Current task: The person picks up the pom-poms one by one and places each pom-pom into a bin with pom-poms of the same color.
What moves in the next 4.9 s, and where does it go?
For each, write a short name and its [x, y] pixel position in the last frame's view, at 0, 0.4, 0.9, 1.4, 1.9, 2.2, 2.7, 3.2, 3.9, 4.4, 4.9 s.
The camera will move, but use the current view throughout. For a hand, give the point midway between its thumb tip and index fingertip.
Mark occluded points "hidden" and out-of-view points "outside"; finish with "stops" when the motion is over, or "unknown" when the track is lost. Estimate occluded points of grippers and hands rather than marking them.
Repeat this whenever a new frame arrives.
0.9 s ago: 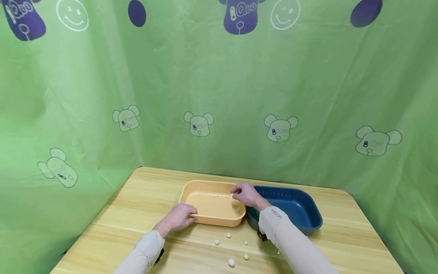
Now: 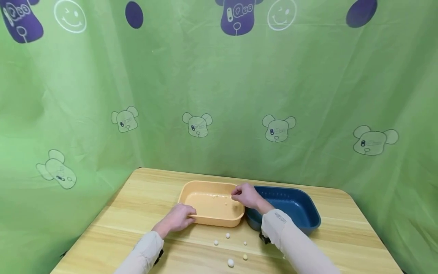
larger yellow pom-pom: [245, 256] [245, 256] [245, 256] [245, 256] [245, 257] [245, 257] [245, 257] [248, 258] [247, 255] [247, 252] [246, 243]
right hand: [242, 196] [249, 206] [256, 231] [258, 250] [257, 257] [256, 258] [256, 258] [259, 259] [258, 256] [258, 253] [256, 244]

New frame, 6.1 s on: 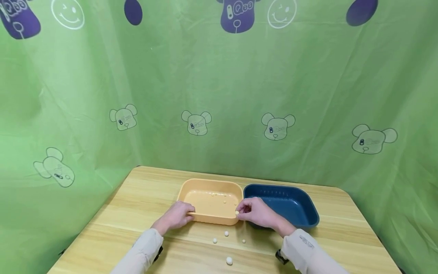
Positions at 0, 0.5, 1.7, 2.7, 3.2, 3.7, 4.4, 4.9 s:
larger yellow pom-pom: [237, 212] [234, 210] [230, 203] [229, 195] [229, 193] [230, 192] [229, 189] [231, 197]
right hand: [247, 214] [244, 211] [241, 204] [240, 195] [240, 194] [240, 192] [239, 189] [239, 188]

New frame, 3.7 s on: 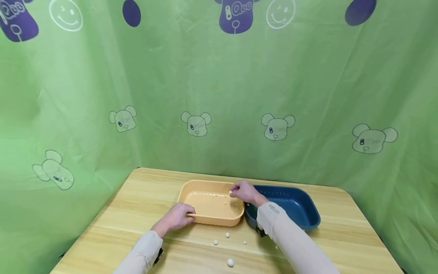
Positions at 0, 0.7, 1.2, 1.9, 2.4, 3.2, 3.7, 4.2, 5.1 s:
left hand: [206, 218] [205, 218] [206, 218] [209, 218] [215, 215] [228, 245] [227, 244] [227, 244] [231, 247]
right hand: [241, 193] [239, 190] [239, 189] [248, 200] [276, 214] [308, 225] stops

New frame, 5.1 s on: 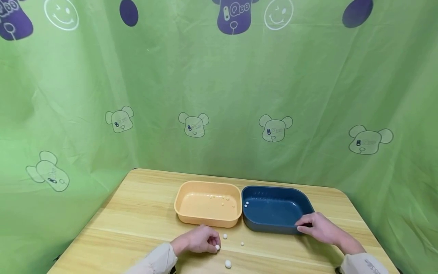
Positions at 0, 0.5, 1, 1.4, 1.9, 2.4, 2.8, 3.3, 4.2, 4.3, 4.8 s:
white pom-pom: [218, 247] [224, 243] [236, 227] [245, 220] [253, 216] [257, 211] [261, 210] [264, 209] [266, 207] [266, 206] [270, 220]
left hand: [228, 248] [236, 243] [247, 228] [257, 222] [264, 217] [268, 212] [272, 211] [274, 210] [277, 207] stops

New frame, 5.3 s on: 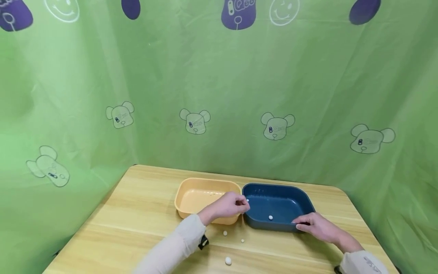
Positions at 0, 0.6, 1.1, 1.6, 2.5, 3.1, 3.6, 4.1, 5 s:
white pom-pom: [225, 233] [225, 233] [225, 233] [225, 233] [224, 241] [225, 243] [227, 243] [232, 239] [244, 224]
left hand: [258, 209] [240, 227] [236, 232] [236, 234] [235, 242] [236, 244] [238, 244] [243, 239] [255, 225]

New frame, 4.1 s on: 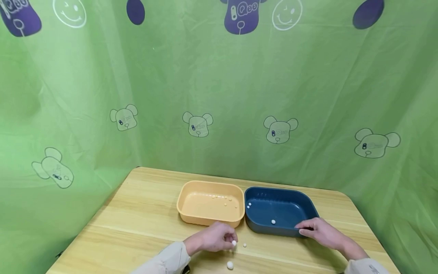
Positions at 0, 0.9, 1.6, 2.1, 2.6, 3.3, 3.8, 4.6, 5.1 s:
white pom-pom: [234, 243] [246, 228] [254, 217] [259, 214] [262, 213] [263, 214] [264, 213] [268, 213] [268, 209]
left hand: [245, 243] [257, 229] [265, 218] [270, 216] [274, 215] [274, 216] [275, 214] [279, 214] [279, 211]

